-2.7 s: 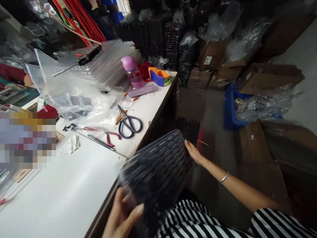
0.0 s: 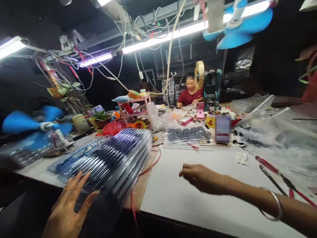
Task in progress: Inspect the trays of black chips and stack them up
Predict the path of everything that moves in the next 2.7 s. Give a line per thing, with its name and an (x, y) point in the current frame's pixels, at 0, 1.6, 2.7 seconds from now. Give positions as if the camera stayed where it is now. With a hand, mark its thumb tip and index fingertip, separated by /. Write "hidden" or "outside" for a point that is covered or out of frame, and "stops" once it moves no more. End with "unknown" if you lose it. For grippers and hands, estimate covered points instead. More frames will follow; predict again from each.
clear tray of black chips: hidden (200, 192) (206, 186)
empty clear plastic tray: hidden (201, 188) (205, 183)
left hand: (97, 190)/(91, 171) (166, 182)/(166, 182) (165, 184)/(165, 172)

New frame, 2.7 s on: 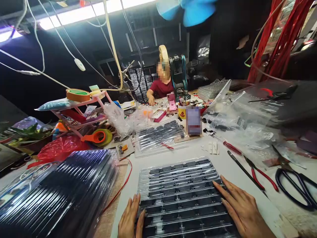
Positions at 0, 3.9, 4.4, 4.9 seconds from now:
clear tray of black chips: (184, 202) (187, 200) (189, 200) (192, 200)
left hand: (138, 215)/(137, 197) (149, 225)/(141, 202) (152, 227)/(135, 203) outside/(146, 214)

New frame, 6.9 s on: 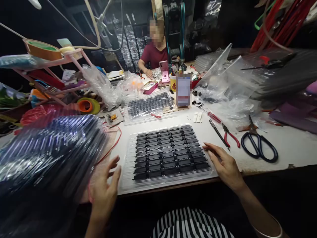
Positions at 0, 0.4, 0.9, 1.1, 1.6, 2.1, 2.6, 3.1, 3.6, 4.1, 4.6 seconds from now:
clear tray of black chips: (168, 155) (169, 164) (175, 182) (172, 171) (168, 167) (165, 167) (162, 164) (163, 165) (162, 167) (165, 165) (166, 166)
right hand: (209, 151)/(204, 143) (212, 163)/(206, 154) (219, 171)/(213, 161) unknown

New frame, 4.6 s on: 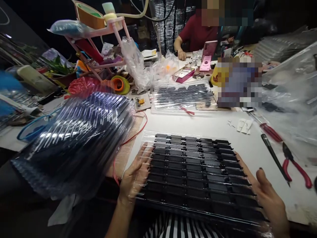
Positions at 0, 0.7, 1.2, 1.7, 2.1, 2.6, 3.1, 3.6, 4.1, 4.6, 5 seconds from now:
clear tray of black chips: (194, 173) (194, 171) (193, 166) (193, 167) (193, 167) (193, 162) (192, 164) (199, 172) (197, 170) (195, 169) (198, 169)
right hand: (259, 170)/(238, 156) (268, 167)/(242, 150) (253, 169)/(239, 153) (247, 174)/(245, 157) (243, 173)/(241, 164) (242, 166)/(238, 164) (250, 170)/(245, 163) (260, 185)/(260, 176) (251, 178)/(247, 168) (249, 175)/(243, 166) (263, 181)/(245, 171)

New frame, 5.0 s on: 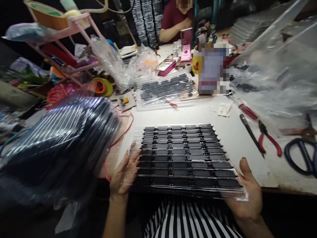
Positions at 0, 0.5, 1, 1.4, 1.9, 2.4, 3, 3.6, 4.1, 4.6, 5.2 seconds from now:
clear tray of black chips: (181, 157) (179, 155) (175, 149) (175, 149) (175, 149) (176, 148) (176, 147) (174, 145) (174, 144) (174, 144) (178, 143)
left hand: (130, 155)/(133, 142) (130, 155)/(135, 144) (121, 159)/(129, 146) (125, 159)/(128, 145) (126, 159)/(128, 145) (128, 159)/(131, 145) (130, 162)/(131, 146) (126, 165)/(131, 148) (129, 167)/(132, 147) (128, 165)/(132, 147) (131, 168)/(133, 146)
right hand: (238, 158)/(222, 151) (227, 157)/(222, 150) (220, 152)/(212, 147) (222, 151)/(213, 146) (222, 152)/(214, 146) (227, 158)/(223, 146) (225, 155)/(219, 145) (225, 157)/(216, 144) (226, 156)/(217, 142) (226, 155)/(217, 141) (224, 156)/(217, 143)

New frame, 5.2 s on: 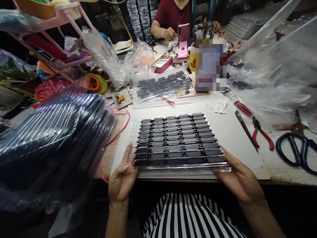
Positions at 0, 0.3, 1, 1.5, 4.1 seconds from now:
right hand: (222, 151)/(215, 139) (223, 151)/(218, 140) (225, 151)/(219, 140) (225, 153)/(217, 146) (230, 153)/(218, 145)

